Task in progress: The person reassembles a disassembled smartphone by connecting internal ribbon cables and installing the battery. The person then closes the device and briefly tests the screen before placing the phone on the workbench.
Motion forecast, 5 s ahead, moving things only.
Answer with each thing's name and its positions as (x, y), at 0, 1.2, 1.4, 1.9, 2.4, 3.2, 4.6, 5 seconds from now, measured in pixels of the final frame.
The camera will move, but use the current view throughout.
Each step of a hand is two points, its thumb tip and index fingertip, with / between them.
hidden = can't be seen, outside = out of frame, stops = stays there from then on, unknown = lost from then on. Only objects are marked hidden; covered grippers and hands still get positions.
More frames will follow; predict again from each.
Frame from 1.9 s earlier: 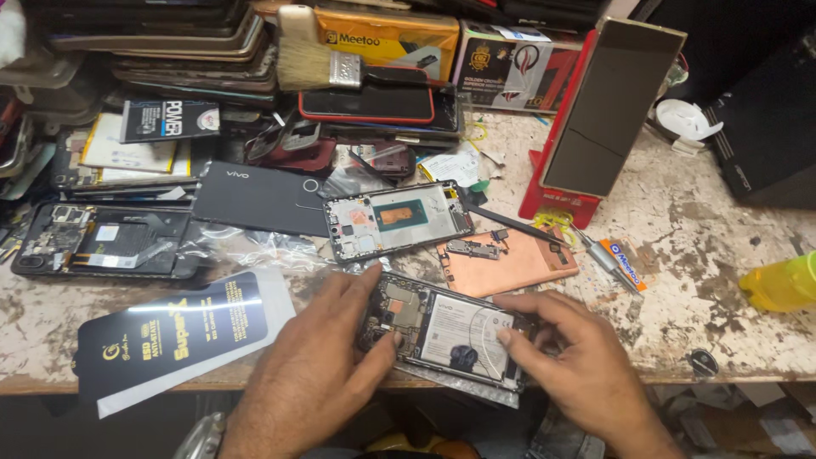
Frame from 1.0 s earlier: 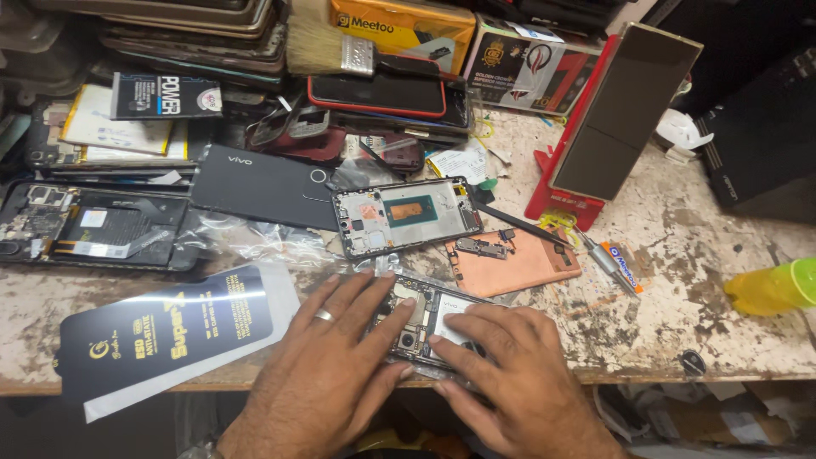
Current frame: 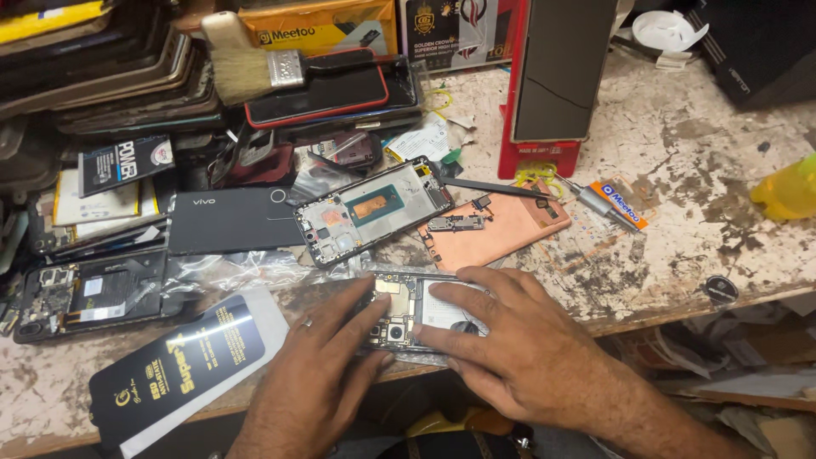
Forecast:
left hand: (385, 361)/(384, 295) (392, 355)/(394, 303) (393, 355)/(396, 311) (387, 346)/(386, 301) (388, 344)/(368, 289) (390, 341)/(368, 281) (370, 306)/(368, 299) (374, 311)/(368, 301)
right hand: (456, 369)/(420, 333) (463, 369)/(420, 327) (457, 370)/(417, 324) (451, 353)/(442, 291) (428, 327)/(425, 287) (434, 329)/(425, 283) (422, 295)/(416, 262) (420, 298)/(415, 267)

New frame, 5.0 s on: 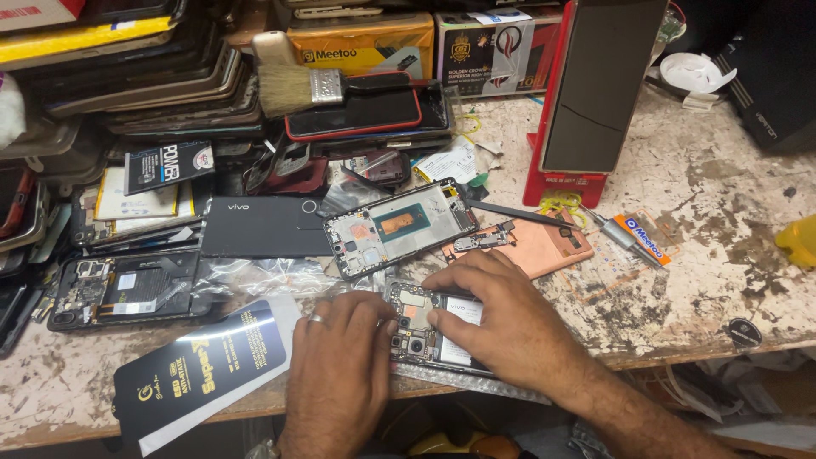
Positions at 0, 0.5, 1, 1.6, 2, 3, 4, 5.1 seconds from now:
left hand: (388, 329)/(384, 318) (385, 343)/(390, 305) (389, 350)/(398, 310) (383, 357)/(412, 321) (392, 359)/(415, 327) (394, 361)/(418, 327) (397, 369)/(419, 328) (395, 374)/(423, 329)
right hand: (434, 319)/(432, 288) (437, 318)/(435, 286) (430, 329)/(434, 287) (436, 323)/(439, 278) (481, 365)/(455, 338) (487, 345)/(454, 309) (491, 355)/(453, 308) (493, 359)/(449, 319)

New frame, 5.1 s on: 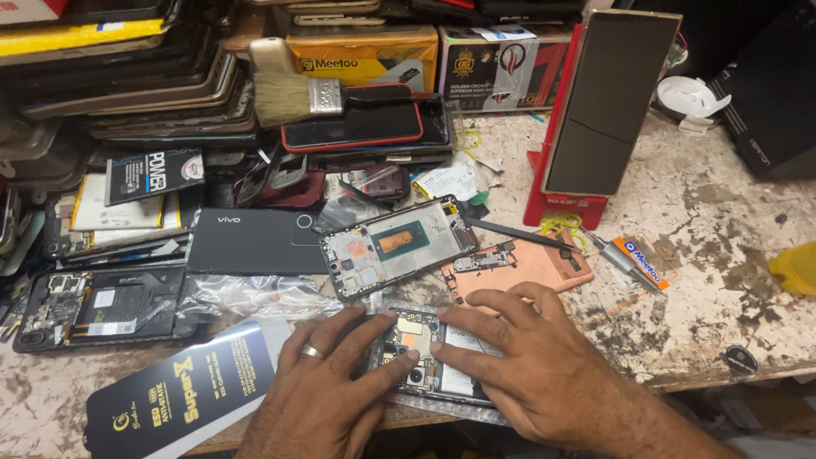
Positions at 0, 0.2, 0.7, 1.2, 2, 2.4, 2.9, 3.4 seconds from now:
left hand: (384, 407)/(410, 358) (384, 407)/(411, 357) (384, 407)/(411, 355) (386, 407)/(413, 356) (385, 405)/(410, 357) (385, 406)/(411, 355) (385, 400)/(410, 354) (403, 404)/(426, 357)
right hand: (481, 385)/(436, 349) (480, 383)/(438, 348) (483, 379)/(437, 347) (482, 373)/(435, 352) (480, 376)/(436, 344) (479, 380)/(439, 346) (491, 372)/(449, 343) (495, 395)/(471, 355)

